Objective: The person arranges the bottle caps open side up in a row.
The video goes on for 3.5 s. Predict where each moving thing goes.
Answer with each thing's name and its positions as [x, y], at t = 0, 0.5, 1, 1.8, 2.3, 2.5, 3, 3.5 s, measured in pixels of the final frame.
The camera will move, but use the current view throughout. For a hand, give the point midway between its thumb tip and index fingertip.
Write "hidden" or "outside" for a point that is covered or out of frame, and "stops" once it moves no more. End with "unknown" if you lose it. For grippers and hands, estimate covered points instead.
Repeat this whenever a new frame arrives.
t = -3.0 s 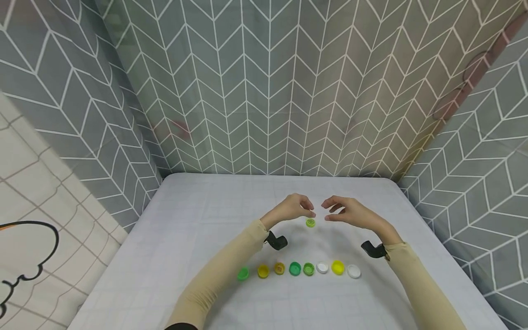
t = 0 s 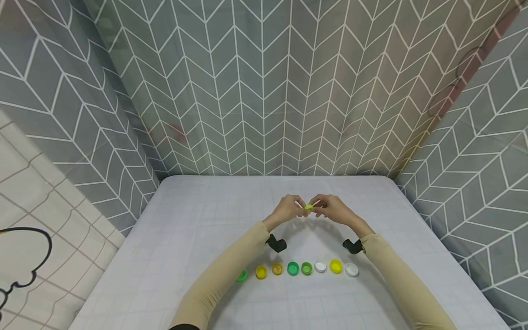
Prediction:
lime green bottle cap: [309, 207] [308, 209] [306, 210] [317, 210] [340, 220] [351, 230] [369, 256] [367, 264]
left hand: [308, 212] [305, 211] [305, 214] [316, 215] [339, 225] [350, 235] [369, 261] [367, 269]
right hand: [310, 209] [309, 211] [307, 212] [317, 213] [341, 224] [353, 234] [373, 261] [370, 266]

